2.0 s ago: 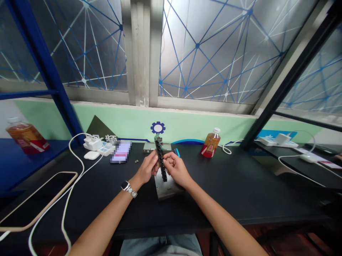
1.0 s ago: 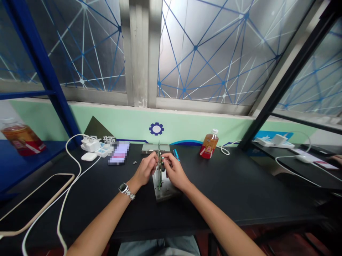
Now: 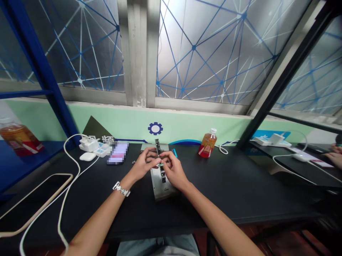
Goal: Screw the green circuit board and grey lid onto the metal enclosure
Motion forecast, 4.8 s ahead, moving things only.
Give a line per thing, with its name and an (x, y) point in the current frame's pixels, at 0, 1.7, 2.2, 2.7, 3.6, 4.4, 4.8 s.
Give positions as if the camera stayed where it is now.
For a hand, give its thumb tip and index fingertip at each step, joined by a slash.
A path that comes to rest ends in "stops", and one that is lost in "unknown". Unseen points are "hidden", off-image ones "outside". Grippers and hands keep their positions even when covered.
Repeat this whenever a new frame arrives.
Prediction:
green circuit board: (161, 162) (150, 159) stops
right hand: (163, 162)/(160, 156) (156, 185)/(155, 162) (158, 183)/(157, 168) (158, 183)/(157, 180) (161, 180)/(161, 178) (160, 183)/(158, 182) (159, 183)/(158, 180)

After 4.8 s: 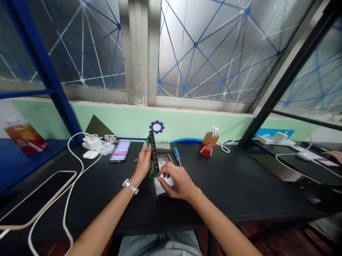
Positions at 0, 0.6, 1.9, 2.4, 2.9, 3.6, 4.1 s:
green circuit board: (153, 155) (152, 154) (151, 155) (154, 157) (157, 160) (163, 163) (163, 162)
left hand: (151, 146)/(153, 152) (151, 146)/(150, 153) (150, 146)/(150, 150) (155, 148)/(151, 153) (150, 147)/(152, 152) (161, 158)/(160, 150) (163, 165)/(161, 147)
right hand: (161, 180)/(160, 177) (162, 176)/(161, 176) (161, 179)/(160, 179) (160, 173)/(163, 169) (166, 165)/(169, 169) (166, 167)/(161, 169) (165, 166)/(163, 161)

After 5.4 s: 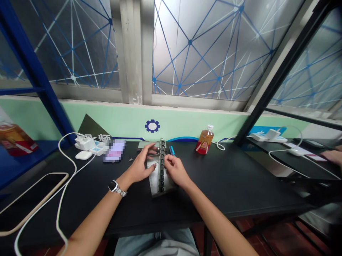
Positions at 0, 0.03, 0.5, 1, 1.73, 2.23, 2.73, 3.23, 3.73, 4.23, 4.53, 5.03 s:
green circuit board: (162, 166) (162, 166) (159, 166) (157, 160) (150, 165) (151, 162) (158, 157) (157, 153) (154, 158) (153, 163) (150, 162) (148, 165)
left hand: (156, 165)/(156, 145) (156, 164)/(157, 147) (157, 162)/(158, 160) (155, 157)/(155, 154) (149, 155)/(154, 152) (147, 153)/(152, 148) (151, 150)/(151, 150) (148, 152)/(149, 144) (146, 150)/(150, 143) (152, 152)/(150, 143) (146, 148)/(146, 144) (148, 150)/(151, 152)
right hand: (161, 159)/(164, 165) (161, 159)/(164, 165) (161, 159)/(162, 164) (164, 160)/(165, 161) (151, 170)/(153, 170) (155, 164)/(156, 168) (164, 155)/(166, 162) (164, 158)/(162, 159) (157, 169)/(161, 163) (159, 166)/(160, 161) (163, 164)/(159, 158) (157, 180)/(151, 159)

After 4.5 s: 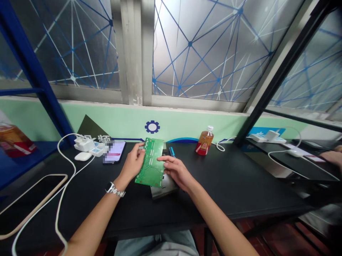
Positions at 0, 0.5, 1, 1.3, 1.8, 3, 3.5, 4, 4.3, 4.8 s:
green circuit board: (151, 163) (149, 166) (150, 167) (152, 167) (159, 162) (156, 156) (157, 157) (156, 163) stops
left hand: (146, 149)/(147, 145) (148, 151)/(151, 152) (148, 153)/(151, 154) (151, 154)/(151, 151) (150, 160)/(156, 151) (149, 152)/(148, 159) (157, 158)/(152, 164) (152, 156)/(151, 169) (154, 155)/(151, 166) (157, 157)/(154, 165)
right hand: (164, 165)/(159, 159) (158, 182)/(151, 160) (156, 183)/(150, 165) (157, 167)/(159, 161) (171, 159)/(174, 151) (162, 161)/(160, 158) (158, 167)/(160, 169) (157, 167)/(157, 171) (157, 166)/(158, 170) (159, 166)/(158, 165)

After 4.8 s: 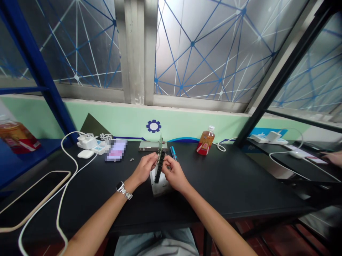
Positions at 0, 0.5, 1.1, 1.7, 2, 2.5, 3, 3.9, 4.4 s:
green circuit board: (160, 161) (160, 165) (161, 165) (162, 163) (160, 159) (155, 157) (155, 154) (151, 153) (151, 154)
left hand: (158, 156)/(155, 164) (157, 156)/(155, 166) (157, 153)/(155, 151) (160, 157)/(160, 154) (159, 157)/(160, 153) (149, 153)/(151, 148) (149, 150)/(154, 147) (155, 153)/(155, 147) (155, 154)/(155, 148)
right hand: (160, 165)/(159, 164) (162, 163)/(160, 160) (162, 165)/(163, 158) (163, 163)/(162, 157) (163, 162)/(164, 152) (163, 162)/(163, 157) (156, 178)/(159, 150) (156, 183)/(156, 181) (157, 180)/(155, 181)

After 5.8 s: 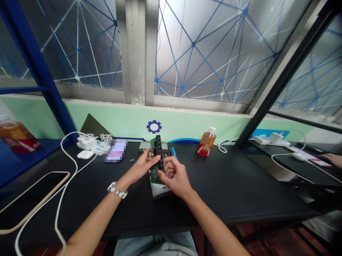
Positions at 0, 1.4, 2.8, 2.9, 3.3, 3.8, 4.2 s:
green circuit board: (157, 159) (156, 175) (161, 177) stops
left hand: (157, 156)/(157, 149) (154, 158)/(151, 155) (149, 158)/(151, 159) stops
right hand: (158, 172)/(163, 164) (166, 171)/(172, 173) (170, 174)/(169, 166) (167, 173)/(169, 168) (162, 173)/(165, 174) (171, 174)/(174, 170) (171, 177)/(175, 176)

